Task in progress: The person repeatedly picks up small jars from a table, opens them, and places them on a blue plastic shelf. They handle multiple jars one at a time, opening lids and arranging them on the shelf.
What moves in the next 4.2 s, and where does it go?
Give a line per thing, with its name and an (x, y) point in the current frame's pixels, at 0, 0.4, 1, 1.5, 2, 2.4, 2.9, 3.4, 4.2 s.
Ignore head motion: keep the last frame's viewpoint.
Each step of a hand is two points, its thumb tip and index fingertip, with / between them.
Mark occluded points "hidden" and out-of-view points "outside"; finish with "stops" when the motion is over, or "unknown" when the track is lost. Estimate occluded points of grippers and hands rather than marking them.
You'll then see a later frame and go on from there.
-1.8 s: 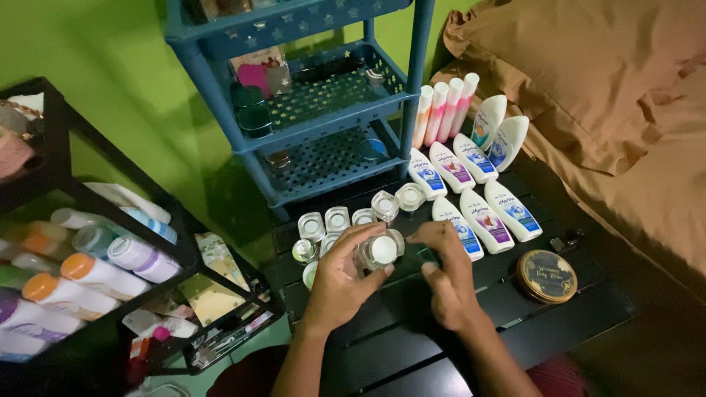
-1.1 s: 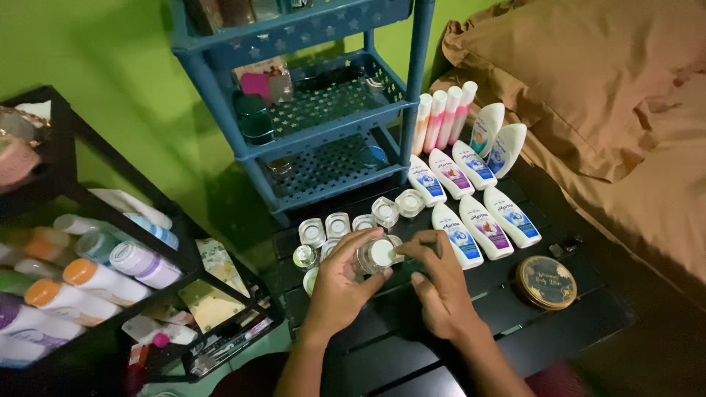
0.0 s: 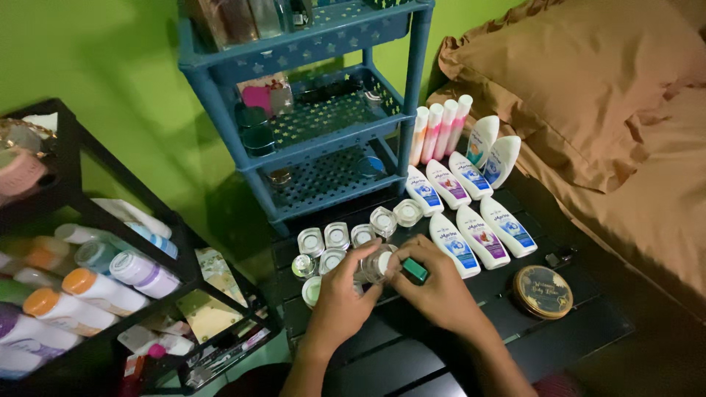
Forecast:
teal jar lid: (414, 270) (410, 275) (425, 269) (437, 277) stops
white inner jar seal: (386, 264) (389, 267) (404, 264) (430, 256) (438, 252) stops
right hand: (391, 277)/(395, 268) (394, 283)/(397, 268) (402, 269)/(406, 268) (443, 256)/(422, 263) (455, 253)/(431, 257) (455, 254)/(429, 261) (455, 256)/(430, 262) (456, 257)/(436, 256) (456, 255)/(433, 256)

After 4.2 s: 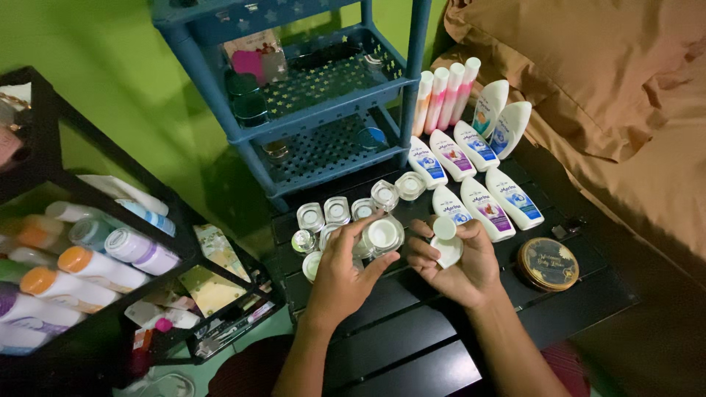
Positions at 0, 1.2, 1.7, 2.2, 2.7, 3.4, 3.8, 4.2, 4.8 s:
clear cream jar (teal-lidded): (382, 235) (387, 240) (388, 241) (388, 238) (374, 236) (361, 238) (358, 238) (362, 225) (371, 222)
teal jar lid: (447, 250) (425, 250) (424, 250) (421, 249) (437, 240) (432, 236) (422, 231) (414, 229) (390, 229)
white inner jar seal: (445, 227) (398, 240) (398, 241) (395, 239) (377, 234) (364, 237) (360, 235) (362, 224) (379, 226)
left hand: (397, 257)/(375, 216) (389, 262)/(381, 221) (388, 267)/(383, 223) (389, 258)/(391, 217) (380, 240)/(379, 216) (365, 235)/(368, 224) (371, 237)/(362, 220) (344, 225)/(360, 209) (369, 235)/(363, 203)
right hand: (462, 227)/(438, 229) (402, 249)/(407, 243) (401, 248)/(405, 239) (399, 249)/(402, 240) (454, 223)/(431, 221) (447, 215)/(415, 218) (443, 213)/(409, 207) (435, 213)/(408, 207) (383, 253)/(400, 208)

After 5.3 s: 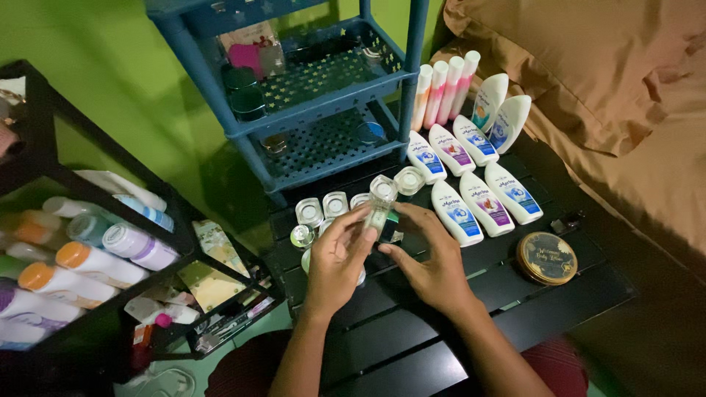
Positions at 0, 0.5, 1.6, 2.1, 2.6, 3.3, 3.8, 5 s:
clear cream jar (teal-lidded): (373, 219) (372, 222) (372, 223) (373, 227) (381, 234) (371, 239) (383, 231) (386, 234)
teal jar lid: (390, 219) (388, 229) (385, 231) (386, 231) (385, 232) (375, 238) (385, 225) (388, 228)
left hand: (371, 233)/(369, 207) (376, 236)/(366, 200) (376, 234)/(373, 205) (374, 235)/(372, 203) (389, 247)/(384, 210) (361, 224)/(369, 214) (386, 246)/(366, 212) (393, 249)/(375, 218)
right hand: (382, 252)/(396, 205) (387, 256)/(388, 217) (381, 261)/(387, 205) (381, 262)/(392, 206) (386, 256)/(393, 206) (380, 266)/(381, 216) (409, 227)/(399, 209) (411, 222)/(397, 208)

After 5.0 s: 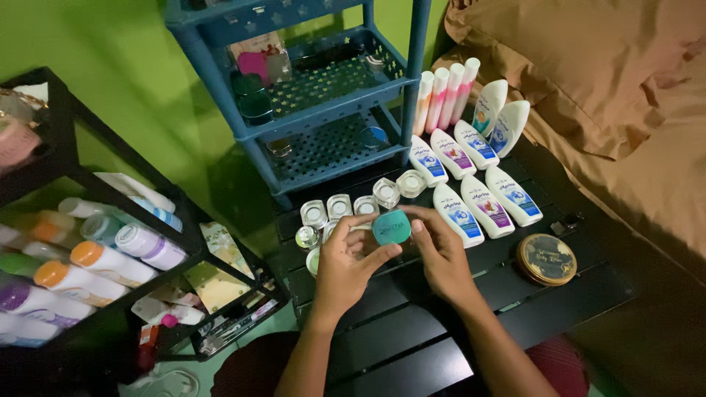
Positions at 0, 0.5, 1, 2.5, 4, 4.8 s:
clear cream jar (teal-lidded): (389, 234) (391, 230) (367, 215) (297, 72) (282, 89) (280, 88)
teal jar lid: (392, 228) (394, 224) (369, 206) (294, 59) (277, 75) (275, 73)
left hand: (396, 248)/(379, 218) (396, 250)/(376, 221) (366, 235)/(347, 206) (244, 137)/(204, 70) (259, 144)/(213, 96) (280, 215)/(274, 191)
right hand: (414, 222)/(400, 209) (411, 230)/(399, 208) (360, 239)/(369, 192) (300, 81)/(293, 35) (290, 92)/(298, 74) (396, 187)/(394, 160)

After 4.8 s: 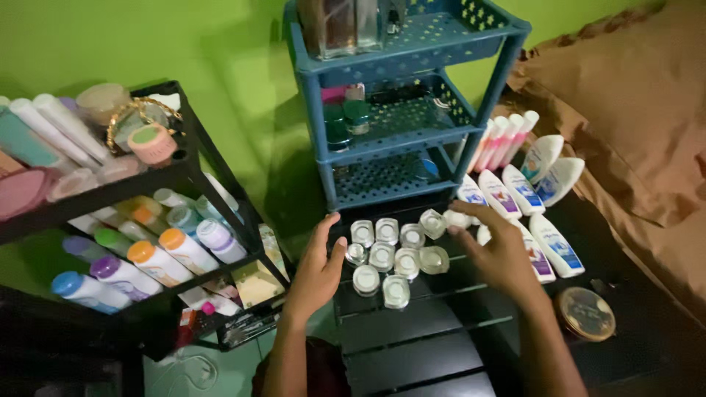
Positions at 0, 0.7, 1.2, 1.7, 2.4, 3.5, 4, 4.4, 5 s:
clear cream jar (gold-lidded): (432, 223) (432, 223) (432, 223) (432, 223) (436, 228) (430, 261) (429, 271) (432, 274) (428, 279)
shiny gold jar lid: hidden hidden hidden hidden hidden (438, 261) (437, 269) (440, 273) (442, 279)
left hand: (343, 240)/(338, 216) (428, 255)/(428, 233) (428, 263)/(429, 250) (427, 265)/(428, 254) (400, 244)/(401, 232) (445, 288)/(433, 238) (442, 292)/(438, 246) (437, 297)/(437, 251) (446, 303)/(445, 257)
right hand: (454, 232)/(455, 207) (465, 256)/(465, 245) (460, 254)/(464, 255) (485, 247)/(486, 238) (441, 236)/(442, 216) (456, 267)/(450, 248) (448, 270)/(430, 262) (434, 280)/(432, 269) (462, 261)/(432, 288)

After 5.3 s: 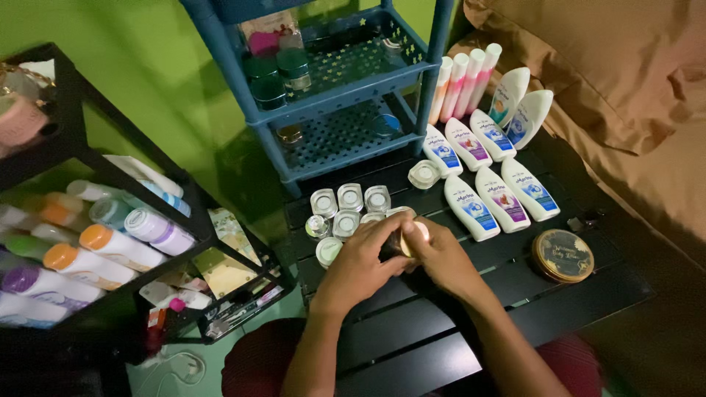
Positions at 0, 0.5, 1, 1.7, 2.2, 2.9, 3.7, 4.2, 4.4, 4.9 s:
clear cream jar (gold-lidded): (397, 241) (403, 243) (394, 235) (394, 234) (386, 227) (403, 229) (384, 226) (380, 219) (376, 219) (393, 223)
shiny gold jar lid: (411, 239) (409, 238) (400, 231) (401, 231) (397, 223) (419, 229) (400, 226) (421, 216) (431, 218) (433, 237)
left hand: (409, 264)/(407, 213) (404, 259)/(405, 212) (400, 254)/(396, 203) (403, 255)/(396, 201) (399, 252)/(397, 199) (415, 249)/(404, 208) (388, 218)/(385, 220) (357, 207)/(389, 207) (350, 205)/(382, 192) (395, 247)/(391, 199)
right hand: (407, 223)/(396, 239) (397, 251)/(394, 237) (411, 237)/(388, 223) (416, 227)/(391, 230) (405, 243)/(396, 217) (428, 214)/(411, 233) (396, 250)/(397, 207) (421, 232)/(425, 199) (441, 220)/(431, 192) (439, 214)/(422, 217)

